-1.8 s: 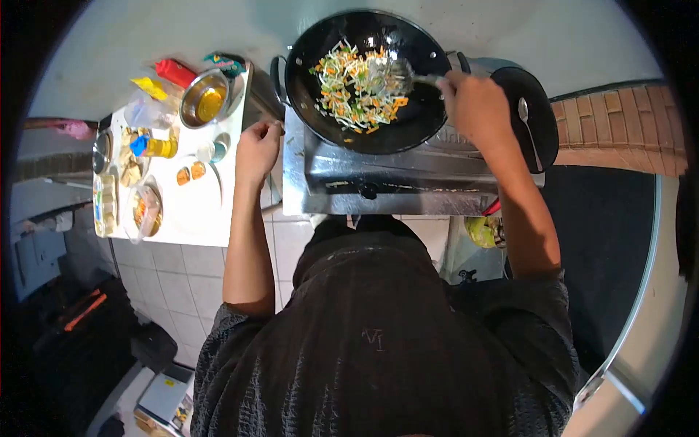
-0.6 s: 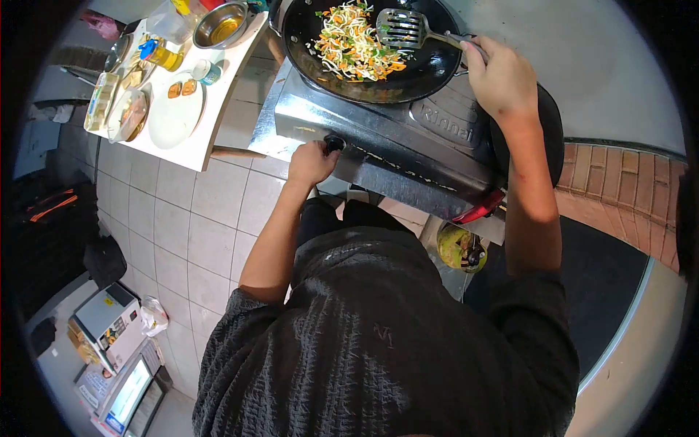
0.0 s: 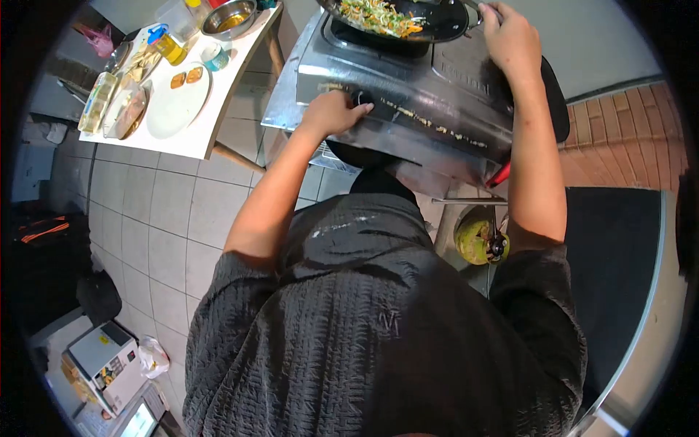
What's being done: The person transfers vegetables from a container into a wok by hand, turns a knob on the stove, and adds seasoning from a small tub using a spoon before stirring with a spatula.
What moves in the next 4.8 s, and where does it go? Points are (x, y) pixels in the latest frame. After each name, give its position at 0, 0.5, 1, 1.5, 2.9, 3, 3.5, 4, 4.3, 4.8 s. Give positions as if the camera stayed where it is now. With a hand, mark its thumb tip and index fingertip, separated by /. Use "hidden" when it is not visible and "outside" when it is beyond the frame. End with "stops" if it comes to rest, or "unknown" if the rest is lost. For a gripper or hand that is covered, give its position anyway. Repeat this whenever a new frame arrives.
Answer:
metal slotted spatula: (470, 4) (458, 10) (445, 16) (431, 24) stops
white-lidded tub of yellow seasoning: hidden hidden hidden hidden (87, 119) (90, 119) (90, 126) (73, 148) (71, 152) (96, 141)
small white plastic spoon: hidden hidden hidden hidden hidden hidden hidden (75, 145) (69, 136) (97, 135)
left hand: (370, 107)/(346, 114) (368, 102)/(351, 100) (376, 108)/(350, 116) (281, 74)/(275, 88) (85, 119)/(93, 123) (88, 118)/(96, 120) (86, 136)/(94, 136) (69, 167)/(73, 164) (67, 166)/(71, 167) (91, 150)/(95, 155)
right hand: (482, 6)/(485, 4) (486, 17)/(493, 18) (467, 25)/(468, 14) (459, 30)/(470, 18) (109, 68)/(112, 65) (111, 69)/(114, 65) (108, 78)/(112, 74) (62, 133)/(62, 130) (69, 138)/(71, 138) (100, 123)/(105, 121)

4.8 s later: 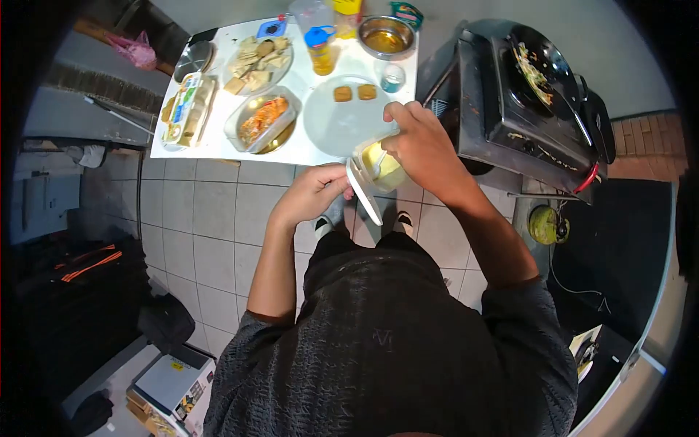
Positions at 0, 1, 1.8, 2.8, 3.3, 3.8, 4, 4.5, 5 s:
white-lidded tub of yellow seasoning: (378, 168) (487, 133) (505, 118) (545, 114) (531, 110) (525, 105) (526, 103) (525, 104) (532, 103)
small white plastic spoon: (379, 161) (495, 131) (514, 123) (575, 82) (586, 53) (585, 56) (593, 68) (579, 43) (584, 41)
left hand: (350, 176)/(356, 183) (466, 140)/(467, 141) (488, 123)/(489, 124) (538, 121)/(533, 124) (522, 118)/(518, 120) (516, 113)/(512, 115) (517, 111)/(513, 112) (515, 112)/(513, 115) (521, 111)/(520, 115)
right hand: (394, 149)/(394, 146) (512, 140)/(504, 134) (521, 127)/(527, 128) (585, 81)/(584, 82) (597, 55)/(597, 57) (598, 58)/(598, 59) (604, 70)/(604, 71) (587, 44)/(589, 45) (590, 44)/(593, 44)

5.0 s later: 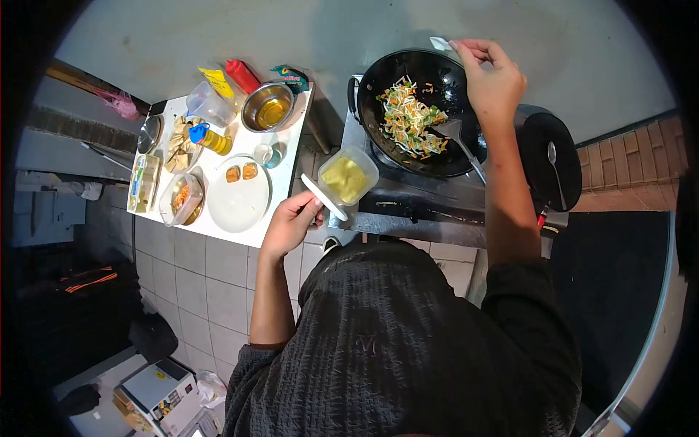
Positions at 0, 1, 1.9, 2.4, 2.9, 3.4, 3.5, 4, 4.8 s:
white-lidded tub of yellow seasoning: (346, 179) (360, 173) (342, 169) (349, 160) (351, 179) (234, 241) (211, 260) (152, 293) (134, 210)
small white plastic spoon: (442, 44) (370, 166) (464, 16) (403, 78) (355, 163) (223, 250) (211, 262) hidden hidden
left hand: (320, 197)/(329, 199) (339, 193)/(347, 189) (316, 185)/(322, 195) (321, 180)/(331, 184) (330, 197)/(340, 200) (224, 266)/(235, 270) (204, 284)/(212, 283) (154, 308)/(162, 310) (127, 234)/(129, 226)
right hand: (453, 43)/(467, 40) (382, 156)/(389, 152) (485, 22)/(496, 22) (432, 73)/(435, 68) (357, 166)/(355, 151) (230, 234)/(219, 234) (197, 253)/(187, 252) (145, 264)/(141, 258) (125, 208)/(139, 190)

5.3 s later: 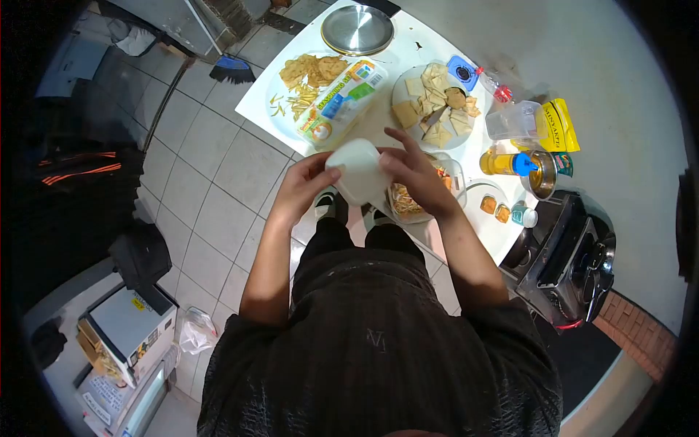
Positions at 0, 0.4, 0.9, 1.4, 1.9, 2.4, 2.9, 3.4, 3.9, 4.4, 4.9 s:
white-lidded tub of yellow seasoning: (358, 170) (345, 152) (354, 152) (335, 142) (328, 139) (328, 139) hidden hidden hidden hidden hidden
white-lidded tub of pale seasoning: hidden hidden hidden hidden (351, 126) (362, 123) (386, 135) (384, 226) (405, 343) (485, 355) (533, 346)
small white plastic spoon: hidden hidden hidden hidden hidden hidden hidden hidden hidden (495, 363) (534, 342)
left hand: (340, 170)/(342, 152) (325, 147)/(331, 155) (295, 166)/(299, 166) (265, 192)/(275, 192) (269, 183)/(275, 186) (280, 182)/(283, 183) (363, 181)/(364, 174) (387, 252)/(388, 251) (393, 352)/(394, 344) (467, 365)/(472, 360) (522, 354)/(525, 350)
right hand: (380, 160)/(385, 133) (371, 173)/(369, 175) (365, 159)/(364, 174) (345, 147)/(344, 156) (359, 122)/(369, 120) (371, 140)/(373, 135) (397, 173)/(389, 169) (400, 255)/(400, 248) (441, 337)/(449, 317) (503, 360)/(505, 359) (539, 341)/(539, 338)

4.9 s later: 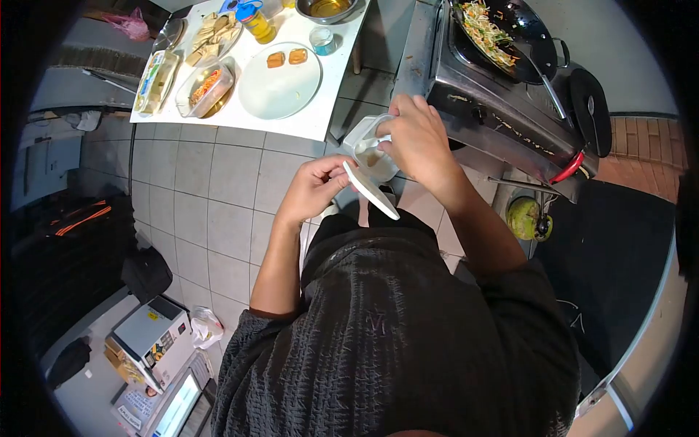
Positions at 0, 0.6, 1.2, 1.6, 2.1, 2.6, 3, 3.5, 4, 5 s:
white-lidded tub of pale seasoning: (371, 151) (342, 135) (362, 119) (423, 87) (457, 70) (447, 66) (444, 58) (443, 57) (441, 55) (408, 52)
small white plastic spoon: (371, 143) (347, 129) (373, 119) (423, 93) (472, 70) (519, 9) (470, 44) (444, 59) (435, 62) outside
left hand: (351, 173)/(357, 164) (324, 157)/(329, 152) (343, 142)/(346, 137) (405, 108)/(407, 104) (439, 85)/(439, 81) (428, 83)/(429, 79) (422, 79)/(425, 74) (424, 77)/(425, 70) (424, 73)/(422, 69) (390, 74)/(392, 73)
right hand: (388, 140)/(383, 133) (373, 138)/(372, 128) (391, 129)/(388, 122) (441, 109)/(436, 102) (489, 75)/(487, 71) (532, 26)/(529, 18) (491, 54)/(489, 52) (460, 72)/(460, 72) (449, 63)/(446, 63) outside

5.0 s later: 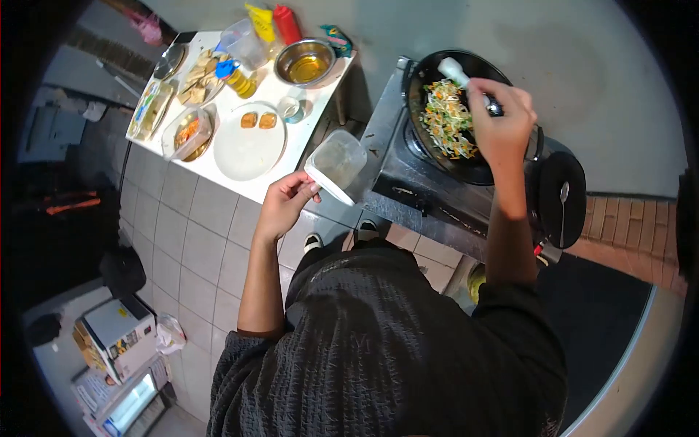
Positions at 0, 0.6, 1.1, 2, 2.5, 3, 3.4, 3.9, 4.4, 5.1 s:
white-lidded tub of pale seasoning: (335, 162) (164, 213) (116, 202) (151, 118) (154, 113) (153, 113) (153, 113) (153, 113) hidden hidden
white-lidded tub of white seasoning: hidden hidden hidden hidden (166, 101) (171, 101) (170, 96) (147, 75) (125, 118) (121, 214)
left hand: (317, 183)/(320, 181) (164, 222)/(172, 221) (120, 213)/(127, 215) (124, 144)/(126, 141) (132, 134)/(129, 126) (132, 132)/(129, 124) (133, 132)/(130, 126) (131, 135)/(129, 129) (115, 150)/(119, 145) (127, 236)/(125, 229)
right hand: (475, 87)/(476, 83) (174, 168)/(169, 160) (118, 203)/(133, 182) (159, 110)/(165, 112) (158, 106)/(172, 103) (167, 97)/(178, 92) (170, 103)/(173, 104) (148, 76)/(149, 76) (129, 124)/(132, 128) (131, 233)/(128, 228)

